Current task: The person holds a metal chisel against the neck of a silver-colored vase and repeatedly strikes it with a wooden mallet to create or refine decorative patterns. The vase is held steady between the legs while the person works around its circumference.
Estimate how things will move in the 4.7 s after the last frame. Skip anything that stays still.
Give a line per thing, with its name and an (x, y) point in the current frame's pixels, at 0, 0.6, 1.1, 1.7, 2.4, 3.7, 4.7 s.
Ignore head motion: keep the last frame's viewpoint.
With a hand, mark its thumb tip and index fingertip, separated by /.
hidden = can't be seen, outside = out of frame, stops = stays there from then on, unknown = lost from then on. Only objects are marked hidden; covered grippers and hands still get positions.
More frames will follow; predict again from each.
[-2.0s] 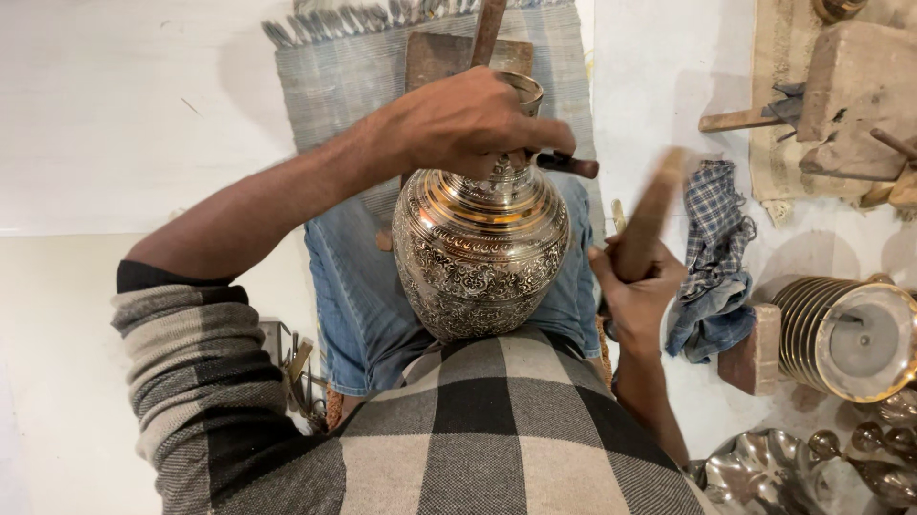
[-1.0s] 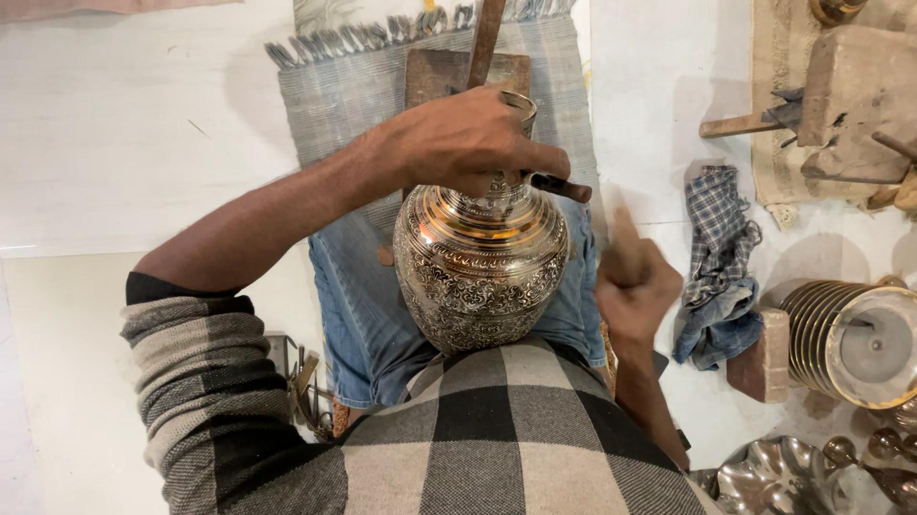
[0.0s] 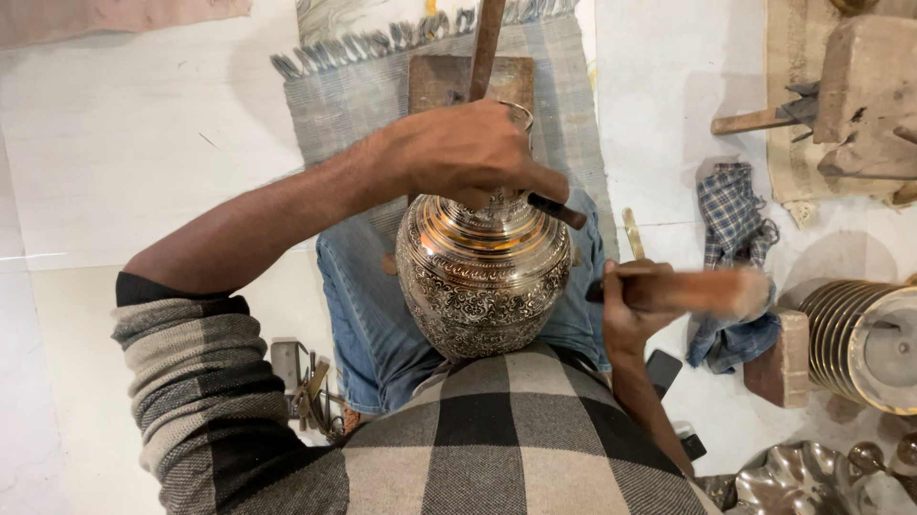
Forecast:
dark metal chisel: (550, 209) (547, 217) (540, 223) (530, 213) (519, 188) (495, 179) (497, 188)
wooden stick mallet: (681, 292) (639, 271) (640, 300) (652, 298) (606, 247) (663, 227) (619, 234)
left hand: (510, 174)/(563, 187) (514, 181)/(562, 201) (513, 183)/(538, 201) (493, 164)/(541, 190) (461, 166)/(533, 165) (423, 173)/(487, 164) (432, 173)/(497, 166)
right hand: (612, 252)/(628, 256) (591, 250)/(601, 252) (598, 242)/(609, 247) (581, 253)/(588, 270) (554, 250)/(563, 255) (582, 232)/(597, 236) (571, 240)/(583, 274)

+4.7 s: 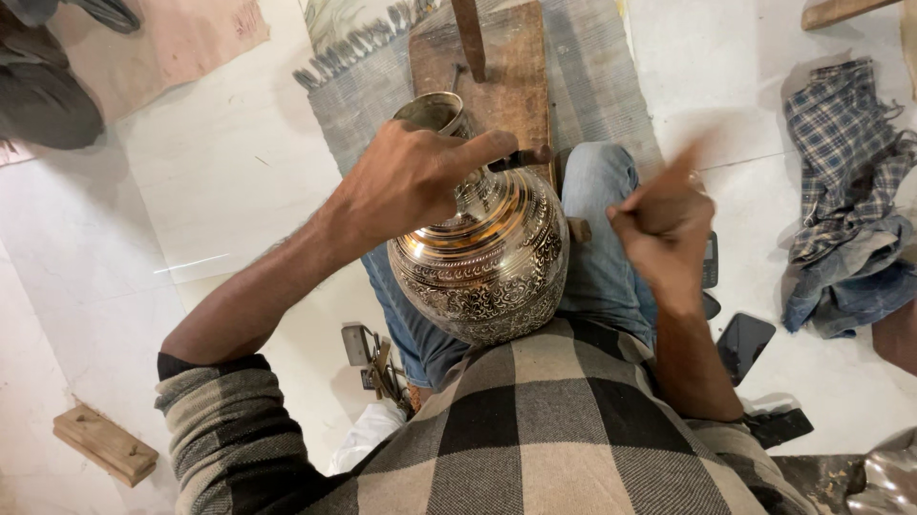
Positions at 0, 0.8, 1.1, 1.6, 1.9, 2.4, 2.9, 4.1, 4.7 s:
dark metal chisel: (513, 160) (517, 166) (516, 166) (523, 169) (439, 107) (459, 138) (460, 134) hidden hidden
wooden stick mallet: (671, 186) (685, 193) (616, 188) (674, 202) (654, 202) (666, 148) (494, 66) (438, 96) (455, 87)
left hand: (445, 157)/(507, 138) (456, 157)/(514, 140) (455, 157)/(520, 140) (452, 154)/(521, 144) (449, 109)/(465, 96) (450, 147)/(446, 126) (444, 144)/(432, 121) (439, 165)/(451, 117) (442, 153)/(451, 116)
right hand: (614, 200)/(629, 238) (608, 209)/(620, 208) (620, 220)/(626, 218) (630, 201)/(637, 205) (603, 222)/(614, 224) (612, 211)/(634, 187) (623, 173)/(635, 130) (620, 123)/(625, 94) (625, 123)/(633, 93)

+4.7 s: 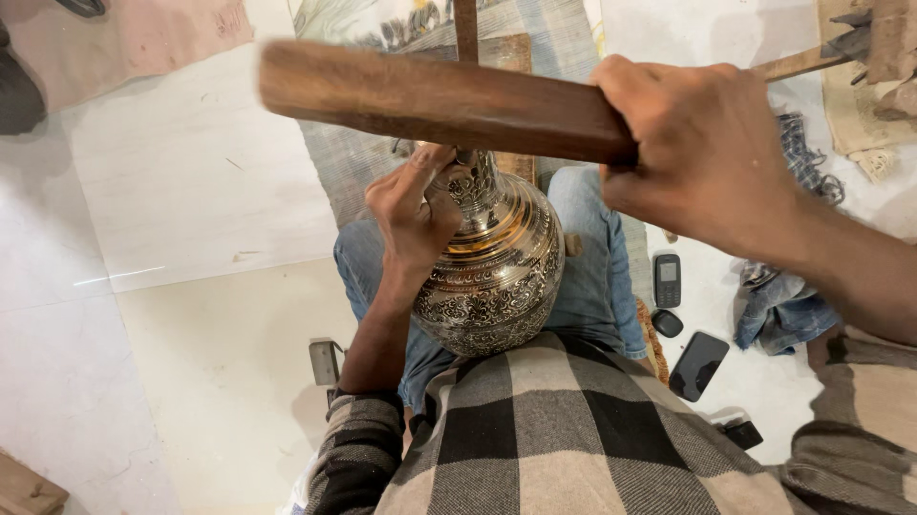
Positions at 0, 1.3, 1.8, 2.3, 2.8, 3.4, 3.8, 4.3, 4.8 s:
dark metal chisel: hidden (430, 126) (513, 149) (520, 149) (513, 157) (524, 165) (526, 175) (529, 179) (532, 165)
wooden stick mallet: (456, 104) (553, 72) (613, 121) (654, 147) (625, 171) (629, 177) (640, 191) (619, 210) (676, 196)
left hand: (431, 168)/(445, 132) (445, 138)/(441, 107) (456, 152)/(509, 128) (457, 150)/(513, 131) (463, 153)/(518, 137) (463, 161)/(522, 151) (469, 157)/(531, 148) (484, 154)/(537, 156) (471, 152)/(533, 142)
right hand: (612, 150)/(622, 123) (575, 172)/(598, 160) (601, 205)/(623, 197) (656, 207)/(661, 190) (677, 215)/(682, 203) (661, 222)/(671, 215) (659, 224)/(670, 237) (632, 247)/(642, 243) (621, 220)/(631, 229)

